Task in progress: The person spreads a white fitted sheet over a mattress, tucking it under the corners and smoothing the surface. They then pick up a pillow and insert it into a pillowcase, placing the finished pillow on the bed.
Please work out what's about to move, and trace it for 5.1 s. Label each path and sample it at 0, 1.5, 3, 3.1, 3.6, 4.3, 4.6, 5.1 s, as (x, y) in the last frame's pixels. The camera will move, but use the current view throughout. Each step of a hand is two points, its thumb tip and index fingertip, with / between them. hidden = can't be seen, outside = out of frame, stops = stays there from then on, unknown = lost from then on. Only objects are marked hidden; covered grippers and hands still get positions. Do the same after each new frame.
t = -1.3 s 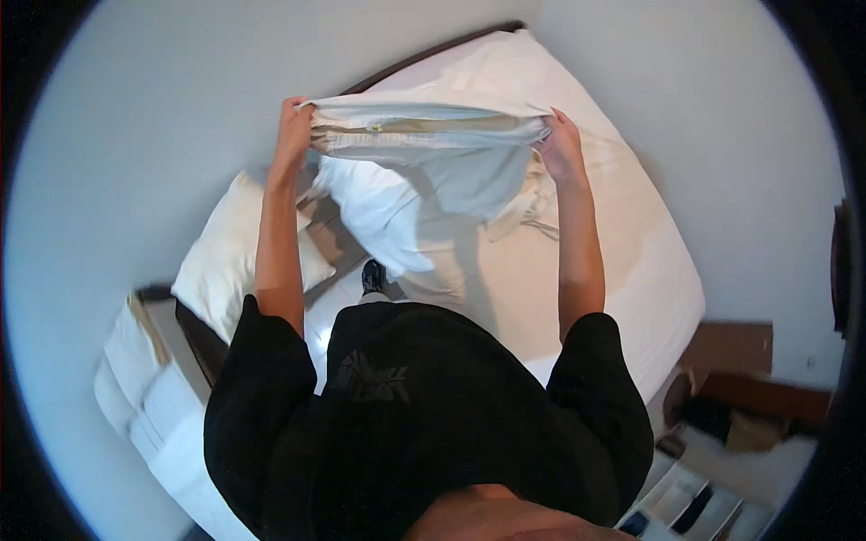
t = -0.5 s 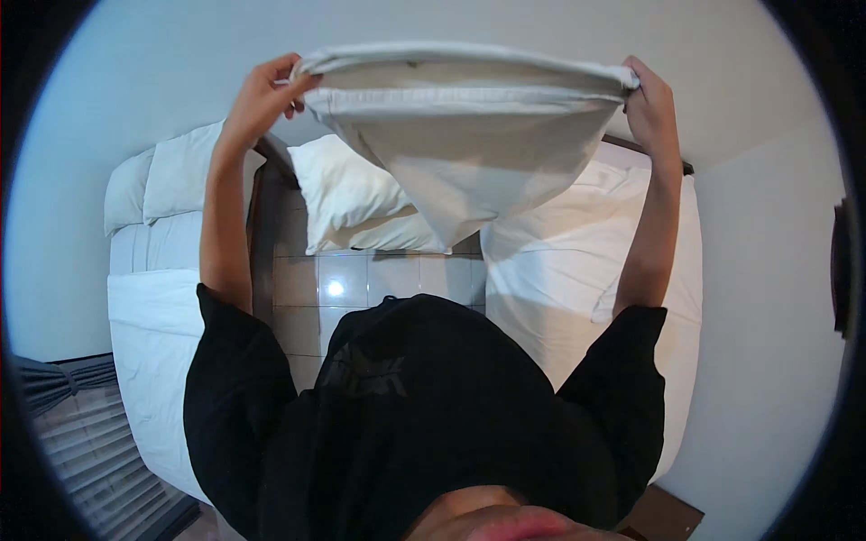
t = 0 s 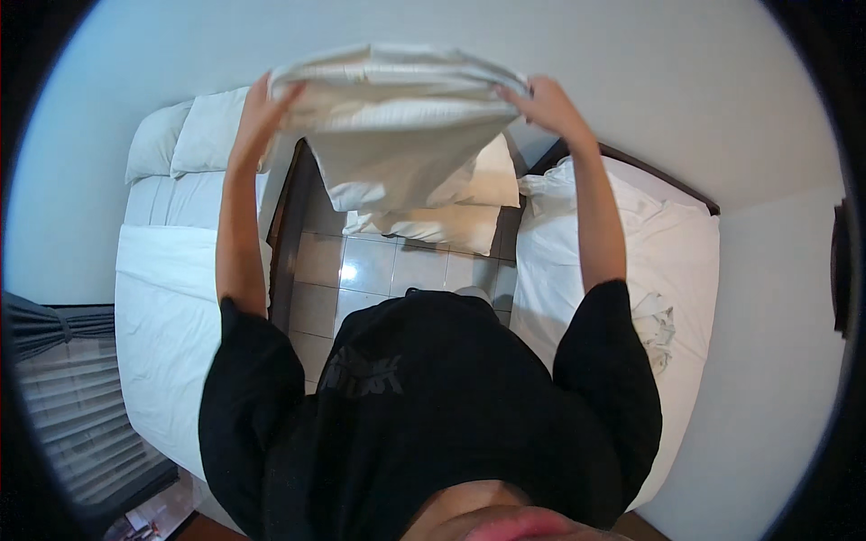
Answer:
white pillowcase: (396, 128) (188, 310) (250, 330) (235, 328) (190, 346) (244, 336) (188, 349) (214, 346)
cream pillow: (467, 176) (217, 271) (267, 274) (254, 280) stops
left hand: (285, 89)/(289, 84) (174, 309)/(177, 315) (256, 363)/(257, 362) (234, 357)/(237, 357) (191, 416)/(186, 422) (292, 352)/(295, 358) (202, 397)/(197, 409) (266, 363)/(266, 371)
right hand: (506, 95)/(519, 102) (220, 243)/(235, 220) (250, 285)/(243, 275) (234, 309)/(222, 304) (165, 310)/(160, 306) (242, 272)/(239, 267) (160, 295)/(155, 295) (219, 283)/(215, 278)

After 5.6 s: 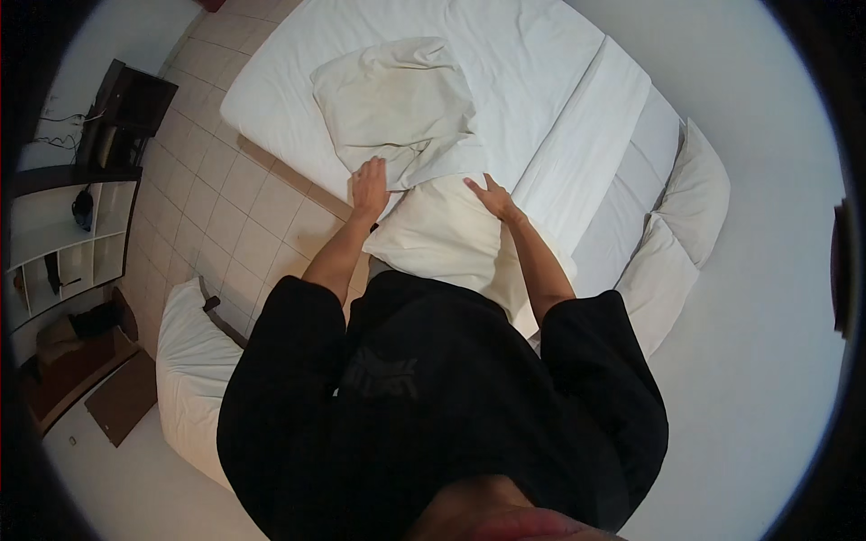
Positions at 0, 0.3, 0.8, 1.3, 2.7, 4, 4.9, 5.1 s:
white pillowcase: (398, 108) (397, 105) (398, 95) (388, 108) (392, 101) (400, 120) (393, 88) (390, 107)
cream pillow: (453, 241) (454, 239) (446, 231) (451, 219) (463, 201) (478, 197) (445, 199) (448, 208)
left hand: (387, 187)/(383, 164) (413, 159)/(405, 159) (413, 151)/(414, 140) (348, 186)/(346, 181) (346, 169)/(341, 164) (410, 214)/(401, 191) (402, 105)/(400, 95) (455, 126)/(452, 123)
right hand: (465, 184)/(487, 177) (454, 203)/(468, 168) (442, 183)/(439, 159) (474, 154)/(476, 136) (407, 199)/(403, 179) (508, 140)/(514, 138) (431, 162)/(456, 145) (437, 161)/(452, 147)

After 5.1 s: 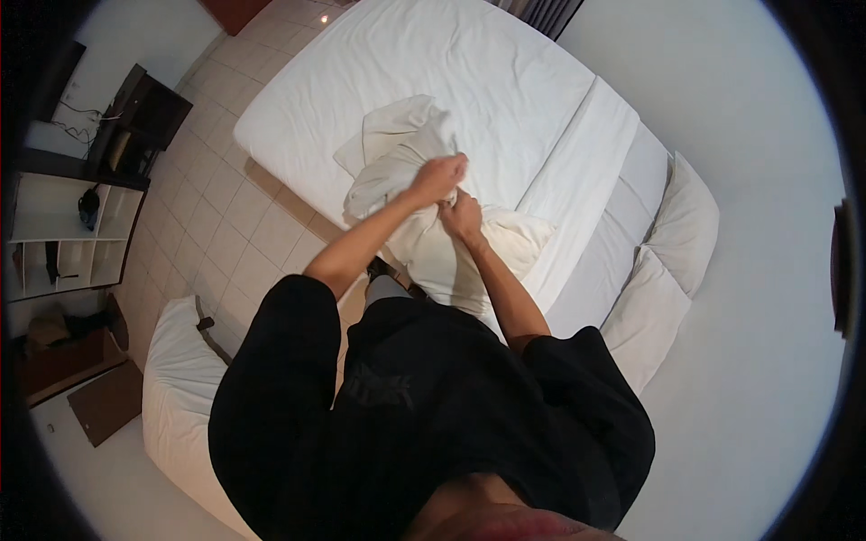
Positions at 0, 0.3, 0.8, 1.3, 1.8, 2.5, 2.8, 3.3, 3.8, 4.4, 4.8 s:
white pillowcase: (399, 146) (395, 147) (404, 156) (396, 142) (389, 155) (380, 141) (389, 128) (382, 134) (386, 143) (408, 141) (438, 135)
cream pillow: (449, 243) (448, 235) (465, 231) (467, 218) (454, 221) (438, 220) (424, 228) (424, 240) (428, 239) (419, 239) (430, 221)
left hand: (458, 167)/(455, 165) (407, 190)/(403, 168) (404, 226)/(397, 208) (386, 195)/(376, 181) (400, 222)/(391, 204) (360, 197)/(349, 177) (376, 158)/(371, 144) (422, 147)/(421, 139) (420, 164)/(416, 152) (440, 190)/(444, 180) (395, 167)/(396, 156)
right hand: (440, 200)/(454, 187) (463, 190)/(466, 184) (482, 173)/(495, 167) (420, 204)/(415, 177) (410, 199)/(408, 193) (387, 239)/(382, 224) (435, 183)/(456, 170) (413, 199)/(416, 183) (422, 183)/(438, 173) (434, 182)/(428, 173) (482, 167)/(485, 154)

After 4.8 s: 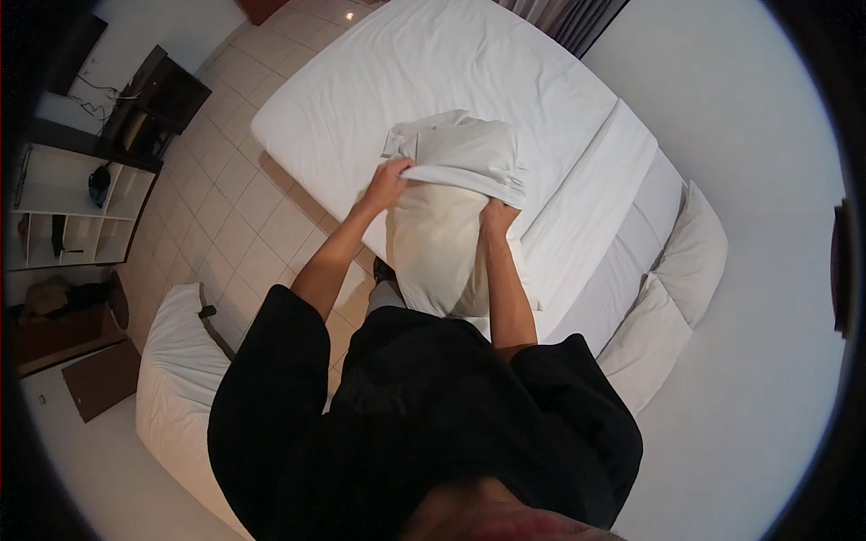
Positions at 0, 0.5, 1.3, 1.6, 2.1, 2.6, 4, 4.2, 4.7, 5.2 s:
white pillowcase: (460, 151) (481, 157) (489, 166) (482, 167) (476, 182) (490, 187) (471, 151) (475, 144) (520, 158) (528, 155)
cream pillow: (444, 237) (462, 242) (512, 232) (490, 246) (483, 276) (504, 263) (455, 262) (457, 258) (463, 241) (487, 235)
left hand: (414, 180)/(416, 169) (426, 201)/(413, 182) (453, 213)/(450, 201) (459, 231)/(458, 223) (469, 250)/(463, 239) (471, 269)/(468, 244) (467, 178)/(460, 164) (476, 169)/(478, 155) (499, 208)/(513, 195) (447, 162)/(442, 152)
right hand: (500, 187)/(505, 174) (495, 217)/(510, 209) (556, 198)/(554, 203) (546, 195)/(543, 202) (496, 239)/(500, 244) (560, 219)/(555, 231) (458, 226)/(483, 217) (459, 228)/(478, 217) (500, 218)/(507, 209) (551, 241)/(554, 231)

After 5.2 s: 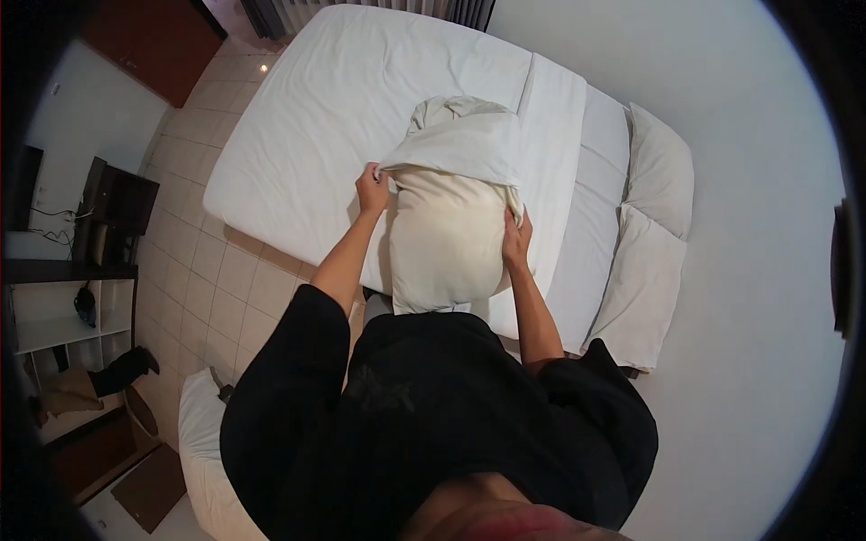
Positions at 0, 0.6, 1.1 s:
white pillowcase: (457, 139) (434, 182) (436, 162)
cream pillow: (447, 227) (446, 248) (459, 238)
left hand: (386, 174)/(379, 166) (391, 264)/(385, 249) (390, 209)/(385, 194)
right hand: (508, 210)/(508, 200) (508, 236)/(511, 233) (521, 204)/(515, 199)

